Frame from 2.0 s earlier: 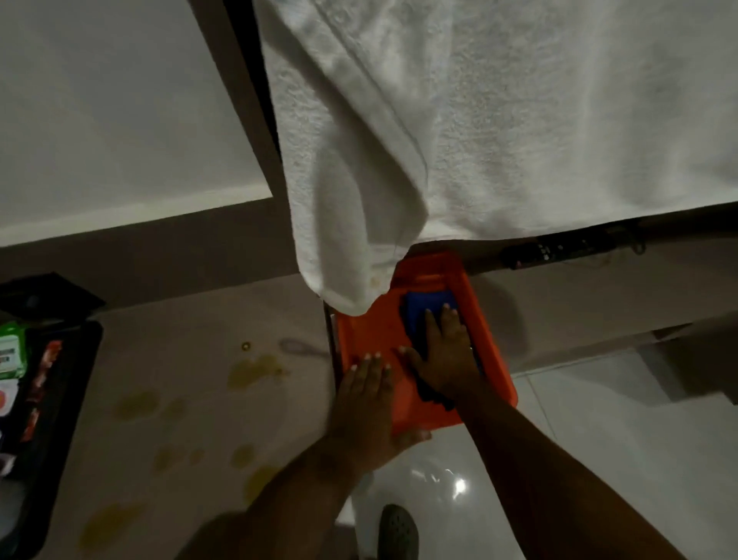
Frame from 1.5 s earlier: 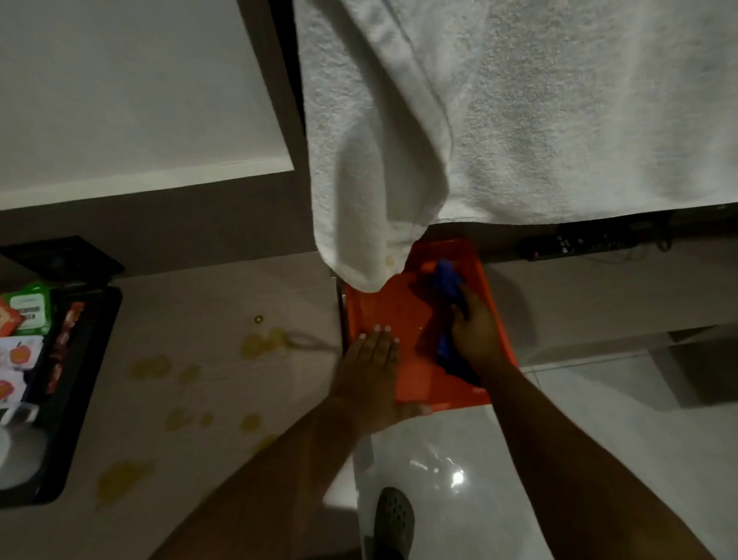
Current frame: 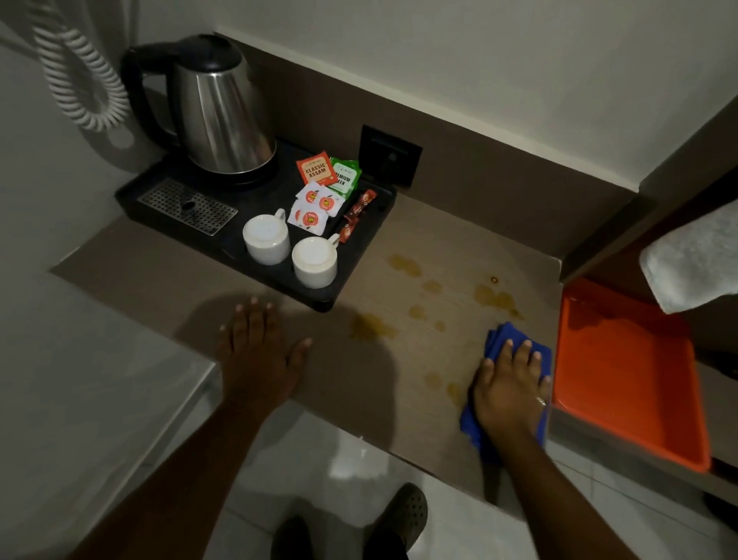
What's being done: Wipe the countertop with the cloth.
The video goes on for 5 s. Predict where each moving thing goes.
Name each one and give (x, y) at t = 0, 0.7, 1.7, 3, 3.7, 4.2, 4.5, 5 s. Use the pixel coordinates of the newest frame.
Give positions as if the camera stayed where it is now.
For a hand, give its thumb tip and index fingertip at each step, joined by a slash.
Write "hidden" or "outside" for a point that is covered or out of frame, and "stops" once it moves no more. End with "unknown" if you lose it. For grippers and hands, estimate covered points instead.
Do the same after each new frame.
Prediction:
blue cloth: (507, 387) (466, 407) (427, 377) (402, 342) (507, 429) (401, 408) (510, 370) (516, 346)
left hand: (306, 339)/(268, 312) (300, 329)/(254, 298) (285, 325)/(243, 294) (277, 318)/(241, 287) (269, 318)/(236, 290) (291, 320)/(261, 295) (299, 316)/(257, 292) (299, 316)/(258, 294)
right hand: (489, 360)/(512, 342) (437, 397)/(439, 356) (403, 376)/(397, 336) (382, 325)/(411, 303) (487, 409)/(518, 394) (377, 406)/(378, 364) (492, 348)/(515, 328) (500, 334)/(518, 312)

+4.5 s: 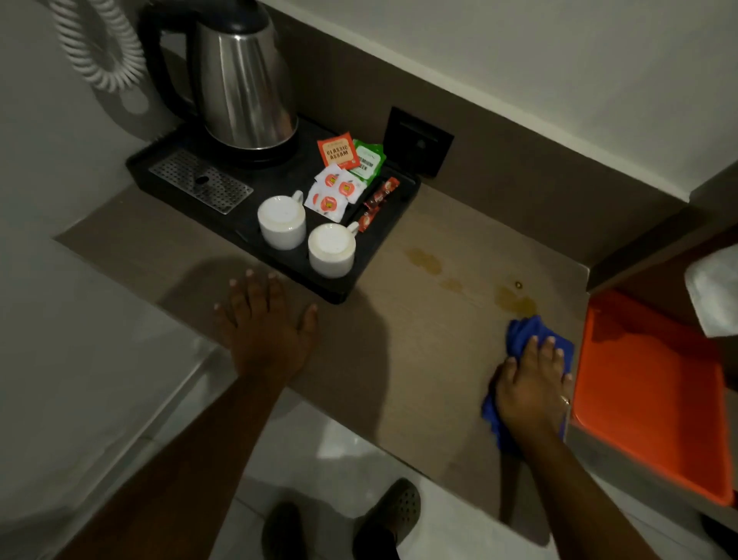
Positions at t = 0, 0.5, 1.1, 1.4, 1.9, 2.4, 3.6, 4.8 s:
blue cloth: (529, 383) (537, 358) (535, 326) (475, 312) (488, 283) (500, 278) (520, 275) (396, 336)
right hand: (512, 359)/(538, 339) (521, 343)/(542, 322) (519, 305)/(546, 292) (452, 297)/(466, 271) (471, 264)/(493, 248) (485, 261)/(506, 245) (506, 264)/(516, 244) (370, 323)/(396, 292)

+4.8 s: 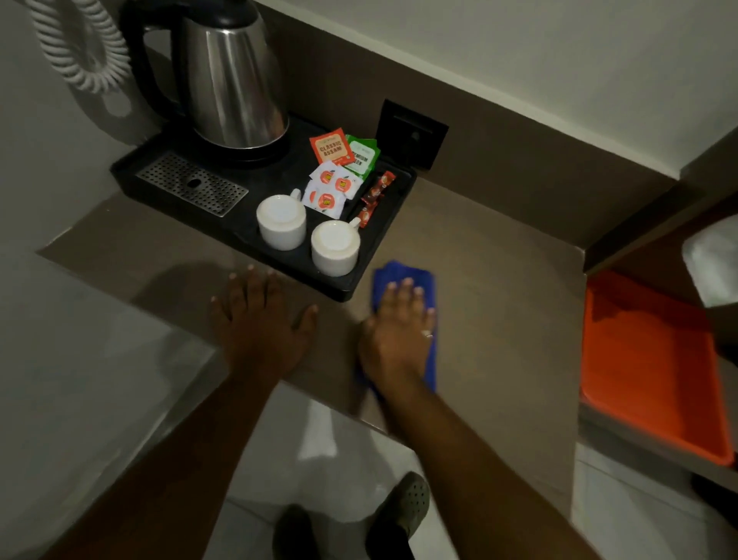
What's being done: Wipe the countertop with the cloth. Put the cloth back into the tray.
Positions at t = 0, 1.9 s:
blue cloth: (402, 327) (725, 399)
left hand: (310, 308)/(270, 280) (647, 401)/(629, 345)
right hand: (376, 316)/(399, 283) outside/(737, 365)

